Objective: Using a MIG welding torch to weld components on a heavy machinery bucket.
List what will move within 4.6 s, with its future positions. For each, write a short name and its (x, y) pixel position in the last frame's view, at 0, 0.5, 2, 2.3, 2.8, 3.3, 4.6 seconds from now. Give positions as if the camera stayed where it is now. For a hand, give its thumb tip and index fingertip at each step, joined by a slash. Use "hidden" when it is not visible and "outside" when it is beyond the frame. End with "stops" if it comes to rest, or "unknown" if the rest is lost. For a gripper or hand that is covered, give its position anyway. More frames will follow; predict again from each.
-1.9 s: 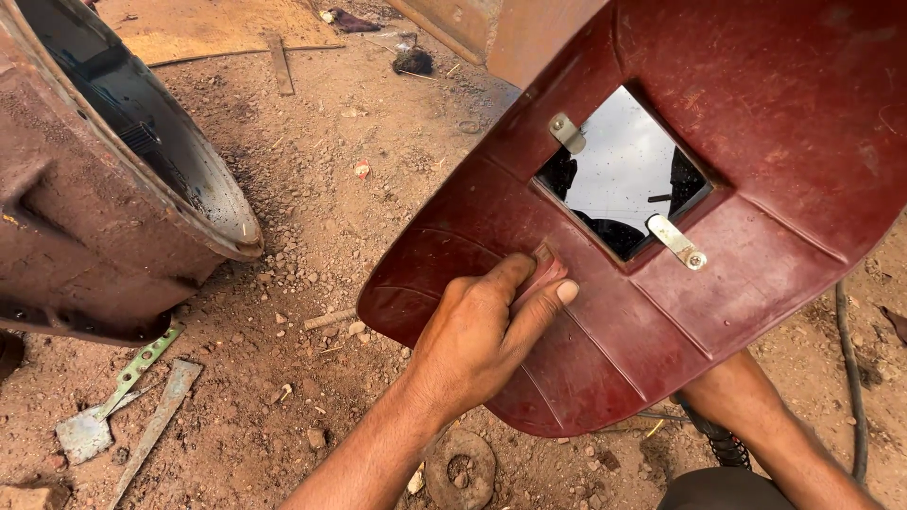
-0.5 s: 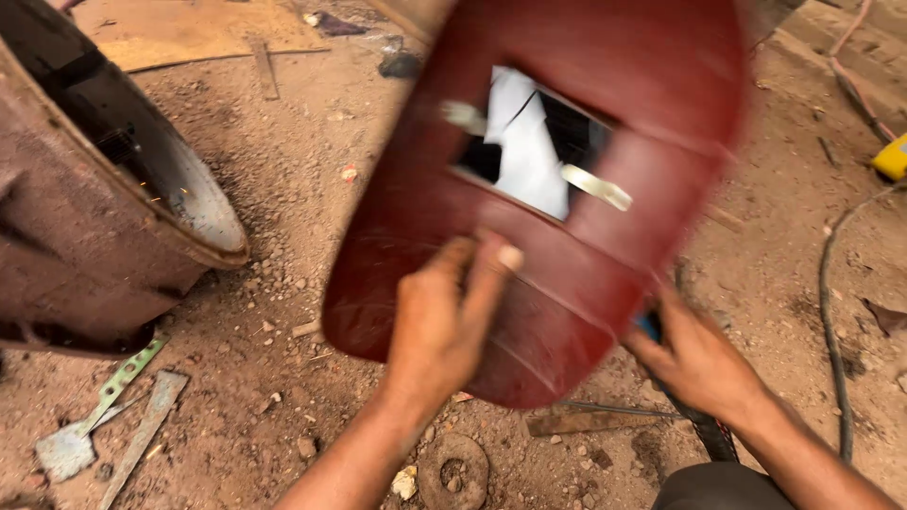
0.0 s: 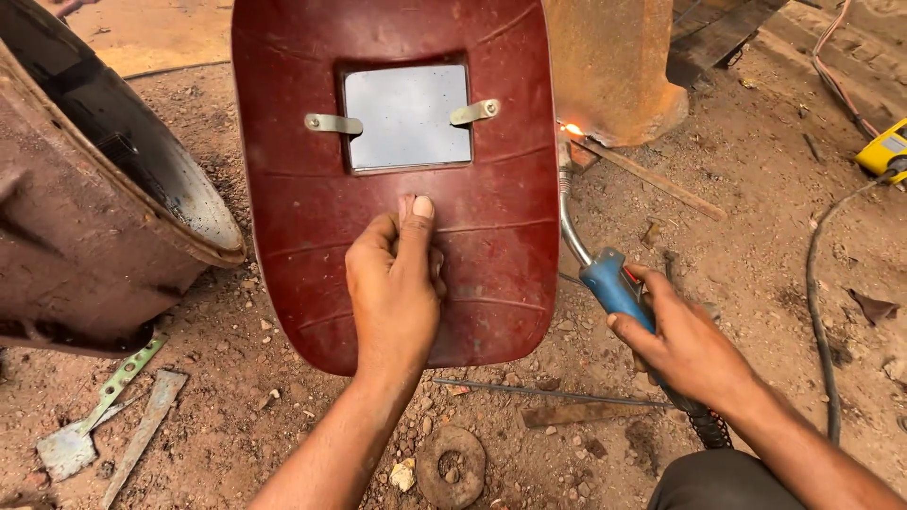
dark red handheld welding shield: (402, 149) (420, 139) (606, 176) (609, 176) (529, 162) (369, 147) (597, 187)
MIG welding torch with blue handle: (614, 290) (614, 286) (662, 377) (662, 378) (633, 337) (599, 291) (660, 388)
left hand: (421, 200)/(431, 250) (438, 205)/(445, 247) (541, 271)/(521, 264) (541, 270)/(518, 265) (504, 241)/(480, 235) (394, 201)/(411, 247) (538, 277)/(521, 269)
right hand: (608, 319)/(633, 268) (608, 312)/(633, 272) (622, 323)/(625, 302) (624, 325)/(624, 303) (622, 325)/(621, 310) (595, 314)/(612, 263) (610, 317)/(611, 288)

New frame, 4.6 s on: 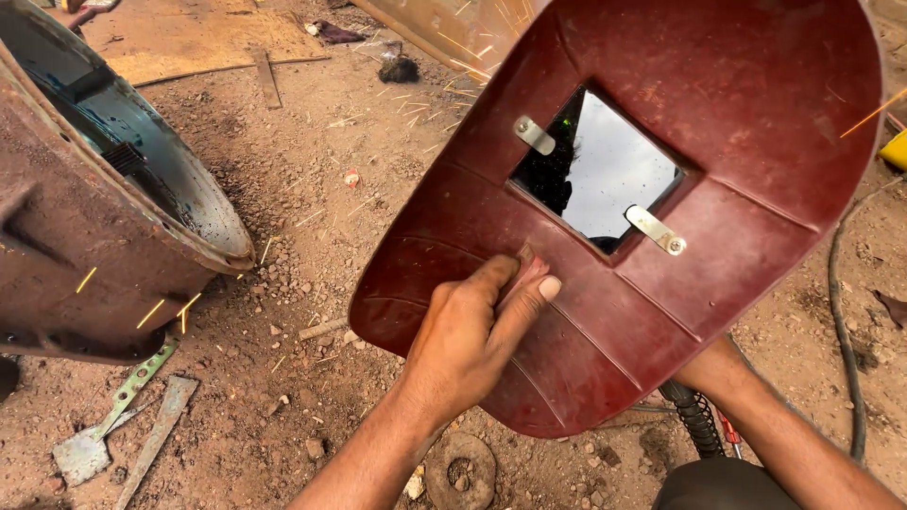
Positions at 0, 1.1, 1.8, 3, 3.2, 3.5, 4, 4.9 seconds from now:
dark red handheld welding shield: (609, 191) (431, 153) (592, 184) (466, 149) (381, 154) (416, 151) (584, 203) (589, 201)
MIG welding torch with blue handle: (675, 392) (635, 313) (671, 389) (630, 311) (637, 311) (635, 309) (667, 397) (672, 403)
left hand: (549, 284)/(531, 274) (445, 219)/(451, 271) (542, 280)/(519, 264) (467, 227)/(470, 263) (406, 208)/(417, 265) (435, 221)/(443, 271) (541, 281)/(514, 261) (544, 286)/(519, 270)
right hand: (623, 320)/(624, 290) (633, 346)/(658, 294) (637, 336)/(652, 304) (631, 342)/(657, 285) (630, 346)/(654, 289) (627, 343)/(657, 295) (636, 352)/(642, 325) (640, 362)/(640, 335)

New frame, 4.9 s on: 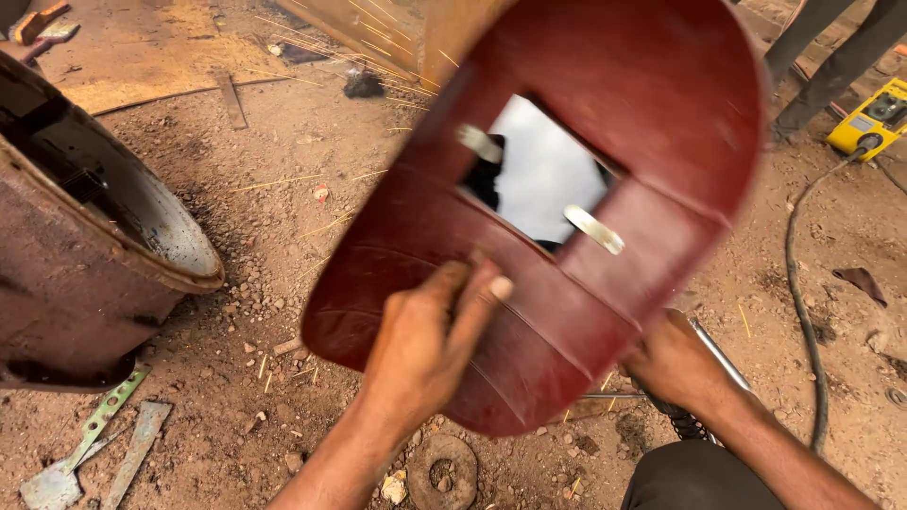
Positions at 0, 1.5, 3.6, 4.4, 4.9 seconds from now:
dark red handheld welding shield: (536, 198) (321, 74) hidden (315, 81) (344, 101)
MIG welding torch with blue handle: (645, 385) (587, 340) (531, 265) (586, 290) (601, 293)
left hand: (499, 281)/(480, 269) (358, 116)/(370, 160) unknown
right hand: (611, 349)/(610, 324) (601, 353)/(600, 313) (542, 311)/(522, 260) (587, 323)/(600, 266) (603, 330)/(626, 274)

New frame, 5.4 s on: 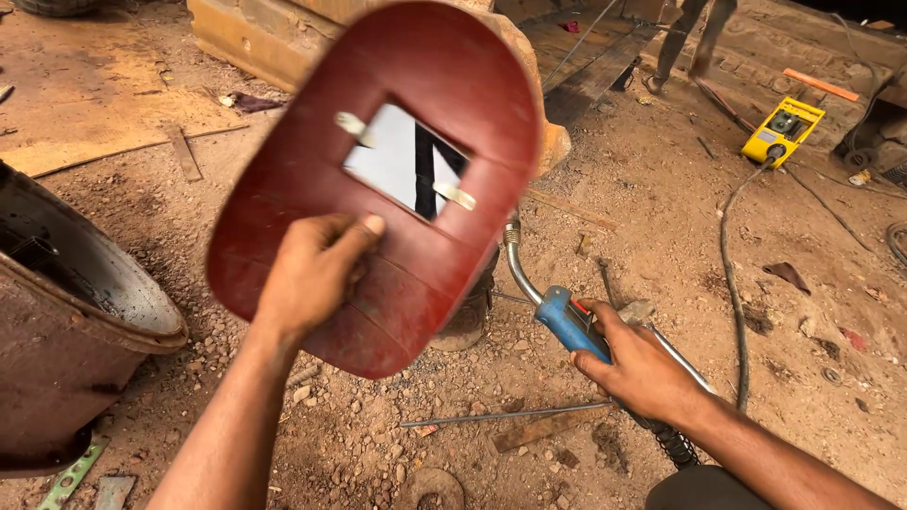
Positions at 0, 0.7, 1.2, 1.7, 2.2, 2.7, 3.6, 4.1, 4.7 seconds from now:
dark red handheld welding shield: (383, 187) (522, 232) (485, 216) (342, 169) (474, 216) (498, 230) (349, 181) (498, 225) (504, 227)
MIG welding torch with blue handle: (570, 323) (605, 349) (583, 334) (568, 322) (574, 331) (586, 340) (565, 321) (585, 339) (588, 340)
left hand: (378, 222)/(374, 256) (492, 266)/(472, 279) (460, 250)/(451, 259) (352, 197)/(359, 238) (455, 248)/(444, 258) (477, 264)/(447, 289) (360, 205)/(371, 243) (479, 258)/(466, 281) (483, 261)/(459, 290)
right hand: (577, 357)/(595, 306) (580, 356)/(589, 341) (576, 357)/(588, 308) (576, 359)/(588, 297) (579, 359)/(589, 312) (576, 357)/(585, 307) (571, 358)/(585, 299) (577, 358)/(582, 328) (570, 354)/(575, 305)

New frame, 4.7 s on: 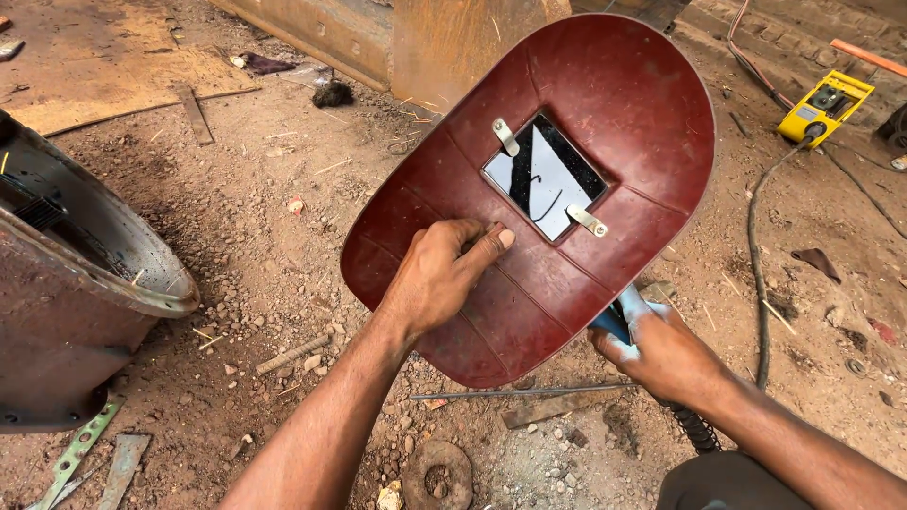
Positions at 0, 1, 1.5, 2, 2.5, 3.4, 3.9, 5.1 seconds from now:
dark red handheld welding shield: (531, 198) (368, 138) (487, 169) (532, 185) (494, 168) (433, 152) (535, 185) (337, 138)
MIG welding torch with blue handle: (612, 320) (588, 298) (588, 299) (603, 315) (591, 299) (579, 293) (604, 318) (581, 297)
left hand: (508, 235)/(481, 265) (376, 169)/(388, 211) (467, 209)/(453, 206) (501, 226)/(481, 240) (466, 206)/(458, 216) (420, 193)/(417, 220) (497, 231)/(481, 241) (353, 164)/(368, 205)
right hand: (593, 334)/(600, 284) (593, 334)/(606, 271) (594, 333)/(608, 275) (594, 331)/(603, 288) (590, 330)/(602, 264) (583, 330)/(597, 270) (589, 330)/(599, 311) (586, 336)/(598, 270)

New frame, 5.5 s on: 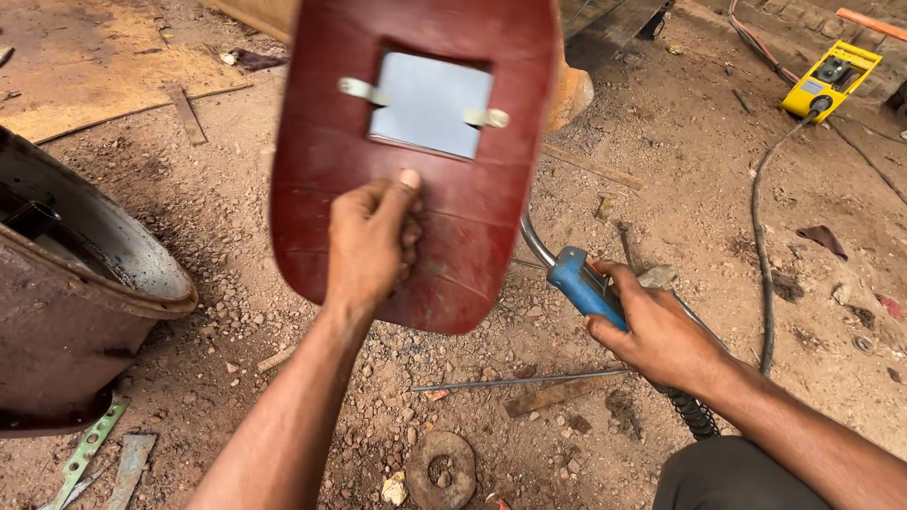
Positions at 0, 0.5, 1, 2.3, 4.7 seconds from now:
dark red handheld welding shield: (417, 135) (523, 169) (501, 162) (418, 89) (628, 206)
MIG welding torch with blue handle: (582, 283) (602, 302) (595, 295) (542, 280) hidden
left hand: (410, 175)/(416, 216) (490, 210)/(465, 255) (473, 202)/(467, 239) (420, 188)/(447, 224) (658, 281)/(620, 292)
right hand: (588, 322)/(601, 262) (589, 322)/(601, 263) (591, 323)/(604, 260) (582, 290)/(527, 275) unknown

